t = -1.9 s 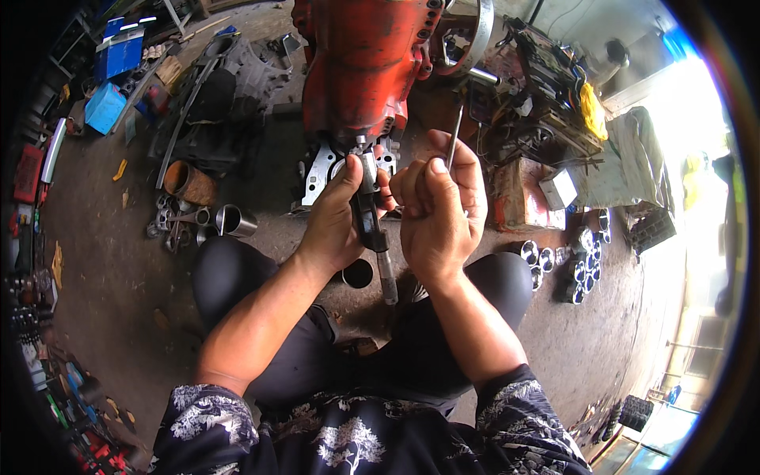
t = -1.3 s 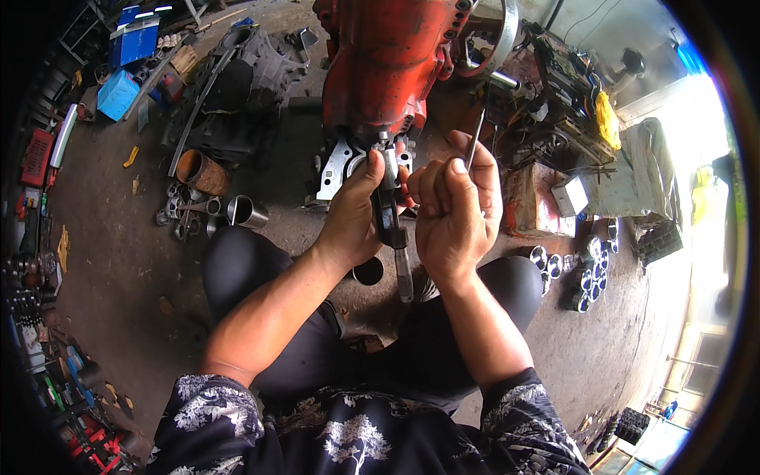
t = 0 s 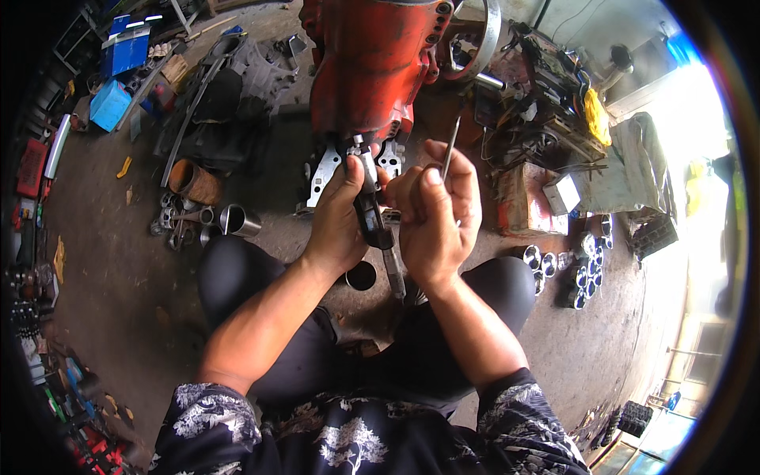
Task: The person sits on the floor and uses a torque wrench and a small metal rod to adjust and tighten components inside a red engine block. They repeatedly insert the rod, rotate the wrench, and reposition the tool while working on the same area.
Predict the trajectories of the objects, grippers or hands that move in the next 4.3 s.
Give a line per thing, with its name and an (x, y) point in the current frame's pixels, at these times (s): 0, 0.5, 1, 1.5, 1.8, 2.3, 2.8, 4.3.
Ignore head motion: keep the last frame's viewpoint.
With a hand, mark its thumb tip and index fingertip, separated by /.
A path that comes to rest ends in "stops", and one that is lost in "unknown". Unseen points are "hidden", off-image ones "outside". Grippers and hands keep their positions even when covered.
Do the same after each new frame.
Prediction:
thin metal rod (hex key): (451, 148) (451, 150) (450, 148) (453, 146) (454, 145) (450, 159) (455, 158) (467, 154)
right hand: (428, 173)/(428, 143) (430, 172)/(427, 143) (434, 169)/(429, 137) (438, 166)/(433, 137) (443, 164)/(437, 138) (424, 183)/(429, 153) (429, 185)/(432, 151) (443, 177)/(443, 146)

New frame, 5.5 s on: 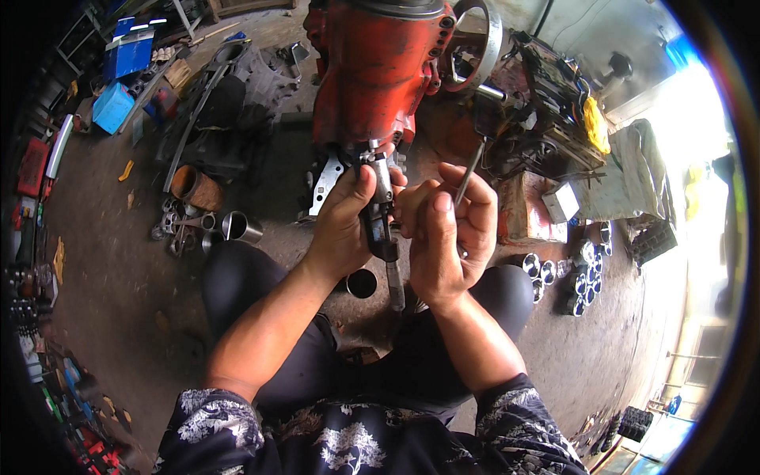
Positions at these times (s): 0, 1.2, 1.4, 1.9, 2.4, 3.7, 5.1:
micrometer with dark blue frame: (381, 234) (370, 234) (368, 234) (366, 224) (340, 211) (297, 180) (305, 188)
thin metal rod (hex key): (469, 173) (447, 242) (450, 225) (493, 230) (385, 215) (351, 205) (393, 187)
short silver cylindrical tool bit: (381, 179) (377, 187) (371, 183) (365, 174) (327, 155) (271, 130) (282, 135)
left hand: (358, 165)/(389, 148) (349, 177)/(387, 147) (343, 171)/(384, 144) (343, 161)/(372, 137) (286, 143)/(344, 114) (238, 127)/(293, 93) (248, 127)/(302, 97)
right hand: (439, 200)/(443, 167) (412, 246)/(423, 216) (427, 234)/(435, 201) (461, 245)/(493, 186) (368, 209)/(362, 211) (324, 242)/(335, 247) (383, 201)/(390, 169)

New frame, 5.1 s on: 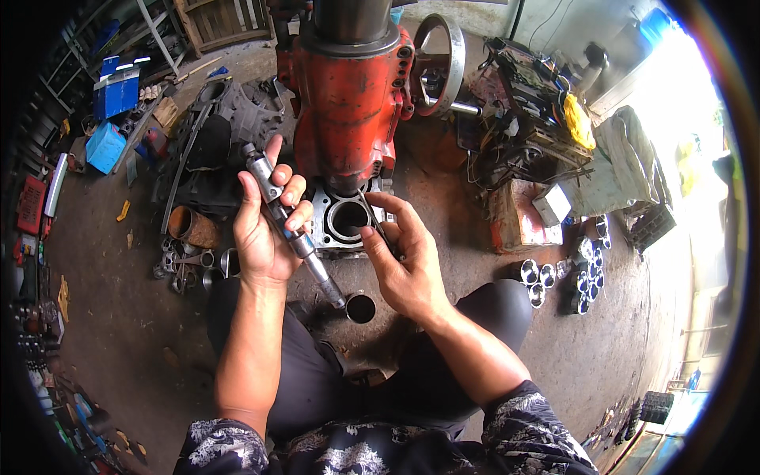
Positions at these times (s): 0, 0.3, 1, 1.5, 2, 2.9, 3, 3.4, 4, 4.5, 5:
micrometer with dark blue frame: (291, 228) (297, 231) (359, 255) (365, 259) (366, 258) (364, 257) (364, 258) (363, 257) (357, 251) stops
thin metal rod (hex key): (374, 218) (384, 205) (460, 194) (452, 183) (450, 187) (446, 182) (445, 183) (441, 188) (440, 177) (440, 179) (436, 173)
short silver cylindrical tool bit: (264, 179) (271, 179) (358, 203) (363, 201) (363, 203) (360, 204) (359, 204) (357, 204) (348, 203) stops
left hand: (231, 175)/(280, 140) (238, 176)/(286, 140) (326, 189)/(369, 167) (333, 190)/(375, 171) (332, 192)/(371, 173) (333, 193)/(367, 176) (333, 193)/(367, 176) (333, 195)/(363, 175) (328, 192)/(348, 171) stops
right hand: (365, 233)/(370, 200) (378, 227)/(381, 193) (439, 228)/(458, 162) (436, 217)/(446, 156) (431, 218)/(430, 164) (429, 212)/(423, 167) (430, 213)/(424, 166) (419, 220)/(418, 172) (427, 202)/(419, 165) (427, 198)/(421, 165) (426, 194)/(418, 163)

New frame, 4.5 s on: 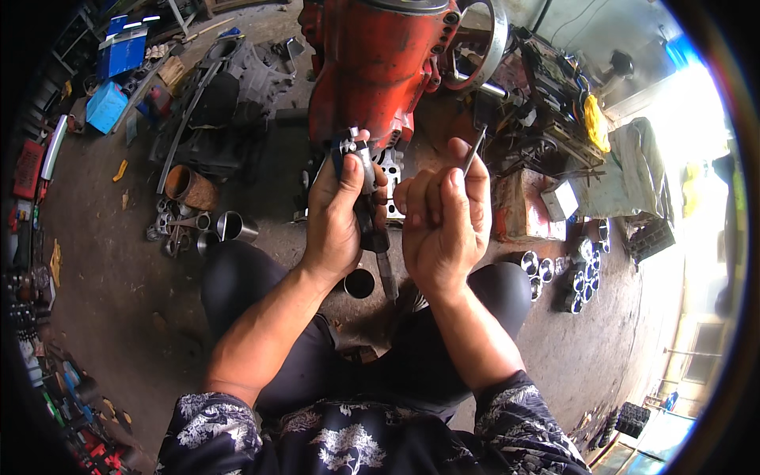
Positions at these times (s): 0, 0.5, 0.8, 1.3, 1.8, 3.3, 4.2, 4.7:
thin metal rod (hex key): (471, 156) (467, 149) (471, 153) (471, 158) (475, 155) (458, 168) (456, 156) (422, 148)
right hand: (456, 174)/(452, 138) (454, 169)/(449, 136) (456, 171)/(451, 136) (443, 186)/(447, 144) (450, 184)/(450, 141) (427, 191)/(444, 155) (432, 180)/(443, 148) (424, 170)/(428, 137)

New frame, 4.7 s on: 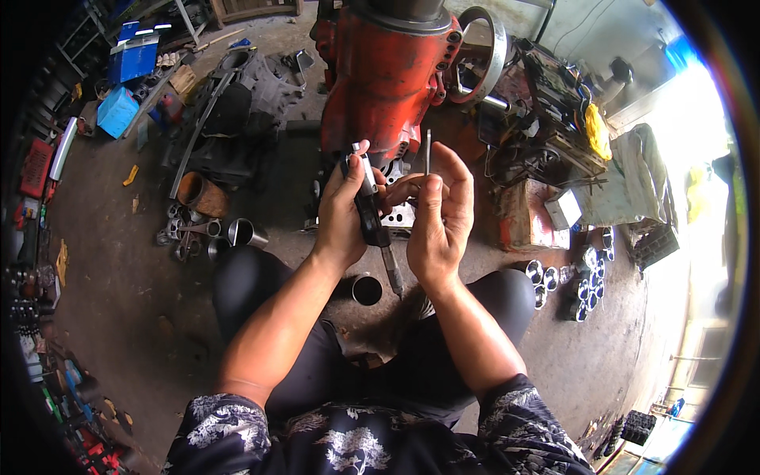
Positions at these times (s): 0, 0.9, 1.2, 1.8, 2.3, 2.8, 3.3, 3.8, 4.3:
micrometer with dark blue frame: (372, 221) (396, 233) (387, 230) (397, 224) (358, 214) (357, 213) (359, 217) (367, 222) (367, 222)
thin metal rod (hex key): (427, 158) (430, 186) (419, 185) (435, 184) (454, 189) (444, 186) (442, 185) (445, 178) (403, 177)
short silver cylindrical tool bit: (368, 173) (369, 192) (367, 190) (386, 189) (403, 186) (392, 186) (387, 190) (384, 190) (345, 210)
left hand: (348, 156)/(369, 144) (356, 173)/(367, 177) (353, 176)/(361, 171) (372, 179)/(365, 167) (326, 173)/(324, 174) (329, 173)/(317, 180) (326, 175)/(317, 182) (317, 167)/(311, 170) (322, 149)/(343, 170)
right hand: (430, 178)/(433, 147) (375, 195)/(385, 188) (362, 205)/(377, 195) (383, 197)/(390, 200) (403, 198)/(411, 203) (392, 199)/(400, 202) (385, 203)/(397, 203) (382, 206)/(398, 200) (360, 219)/(359, 199)

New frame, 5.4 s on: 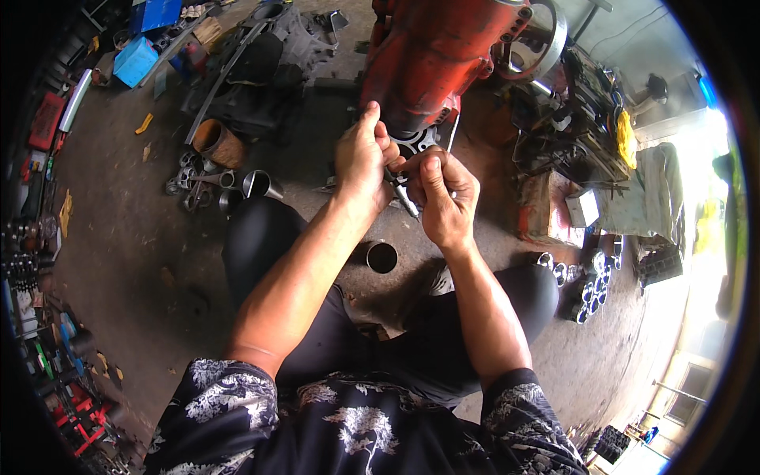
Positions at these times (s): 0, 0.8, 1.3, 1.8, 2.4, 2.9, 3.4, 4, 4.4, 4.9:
micrometer with dark blue frame: (401, 194) (401, 194) (401, 194) (401, 194) (401, 194) (389, 168) (390, 168) (396, 144) (428, 155) (414, 166)
thin metal rod (hex key): (452, 137) (465, 148) (471, 156) (464, 158) (458, 161) hidden hidden hidden hidden hidden
short silver cylindrical tool bit: (389, 175) (389, 185) (389, 190) (393, 156) (376, 144) (345, 148) (349, 157) (347, 154) (373, 157) (343, 134)
left hand: (369, 102)/(377, 132) (357, 98)/(373, 125) (398, 200)/(400, 173) (403, 154)/(396, 114) (377, 136)/(383, 136) (356, 142)/(357, 145) (372, 149)/(358, 154) (377, 148)/(371, 157) (405, 166)/(401, 163) (381, 143)/(366, 138)
right hand: (428, 158)/(404, 171) (410, 166)/(407, 148) (430, 157)/(428, 146) (396, 177)/(398, 176) (427, 162)/(422, 171) (376, 190)/(403, 181) (374, 187)/(393, 180) (379, 190)/(402, 179) (377, 199)/(386, 208) (374, 204)/(386, 213)

